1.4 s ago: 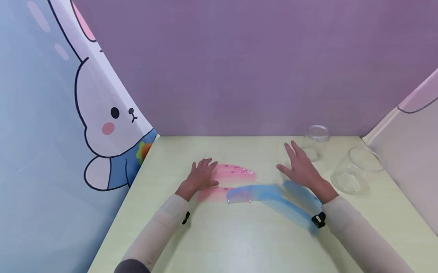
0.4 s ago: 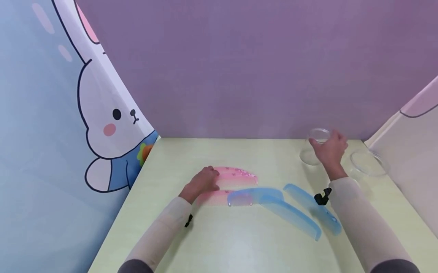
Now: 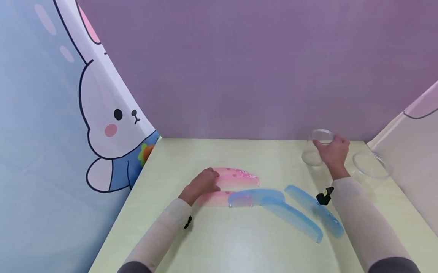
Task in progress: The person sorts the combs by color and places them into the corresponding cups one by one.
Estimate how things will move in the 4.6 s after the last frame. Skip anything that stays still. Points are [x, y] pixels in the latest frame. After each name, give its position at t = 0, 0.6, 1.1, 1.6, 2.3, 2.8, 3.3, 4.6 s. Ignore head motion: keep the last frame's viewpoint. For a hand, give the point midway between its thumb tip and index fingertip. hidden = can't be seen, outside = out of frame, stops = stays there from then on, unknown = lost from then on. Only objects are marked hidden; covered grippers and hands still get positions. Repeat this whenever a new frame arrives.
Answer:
pink comb: [235, 176] [234, 176] [234, 175] [237, 171] [249, 157] [254, 153] [262, 147] [290, 143]
left hand: [217, 184] [217, 184] [217, 184] [220, 178] [232, 166] [237, 162] [245, 156] [270, 152]

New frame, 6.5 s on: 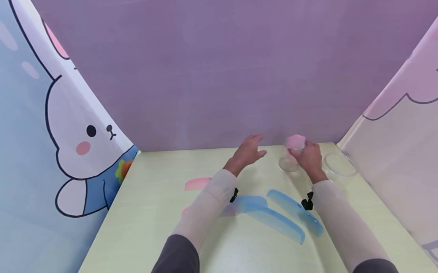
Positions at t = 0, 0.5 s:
left hand: [264, 144] [247, 150]

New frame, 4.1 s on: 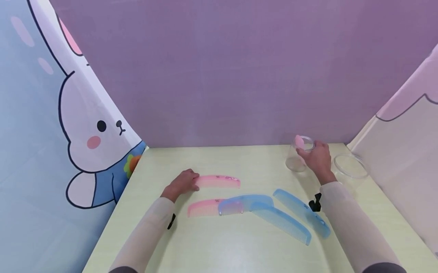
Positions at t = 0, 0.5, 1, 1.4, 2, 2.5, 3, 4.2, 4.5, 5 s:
pink comb: [216, 181] [215, 181] [216, 179] [218, 177] [222, 169] [228, 165] [235, 158] [254, 149] [260, 148] [266, 146]
left hand: [196, 186] [194, 187] [196, 186] [198, 184] [203, 178] [210, 172] [218, 168] [235, 162] [240, 161] [244, 159]

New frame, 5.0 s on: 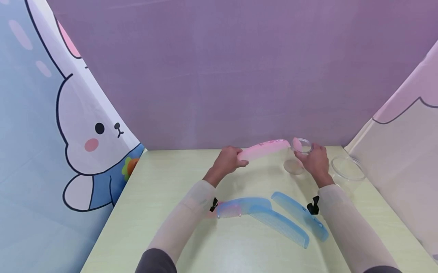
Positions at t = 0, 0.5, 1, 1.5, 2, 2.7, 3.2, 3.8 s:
pink comb: [264, 149] [267, 148] [273, 149] [277, 149] [284, 145] [296, 144] stops
left hand: [242, 162] [248, 158] [251, 161] [257, 157] [268, 146] [288, 142] stops

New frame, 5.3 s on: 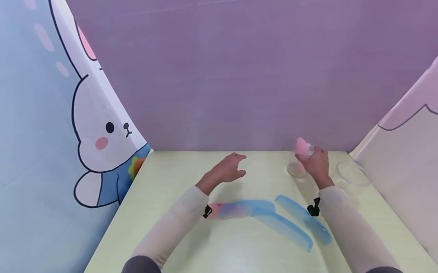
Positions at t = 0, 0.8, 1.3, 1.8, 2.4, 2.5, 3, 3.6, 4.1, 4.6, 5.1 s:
pink comb: [217, 211] [217, 211] [216, 211] [216, 211] [214, 205] [214, 202] [211, 195] [221, 188] [229, 183] [236, 180] [240, 178]
left hand: [244, 165] [203, 199] [196, 214] [196, 217] [194, 210] [193, 207] [192, 200] [202, 194] [211, 191] [216, 188] [220, 186]

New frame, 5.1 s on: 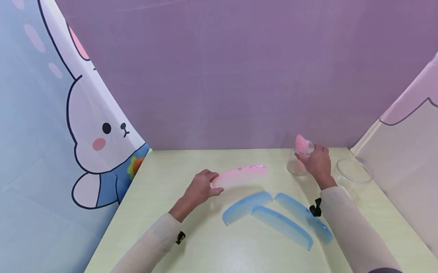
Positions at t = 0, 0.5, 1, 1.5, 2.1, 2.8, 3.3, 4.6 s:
pink comb: [239, 176] [242, 173] [246, 171] [252, 169] [255, 166] [260, 162] [266, 158] [278, 154]
left hand: [219, 185] [223, 182] [227, 180] [231, 179] [235, 176] [240, 172] [246, 169] [257, 164]

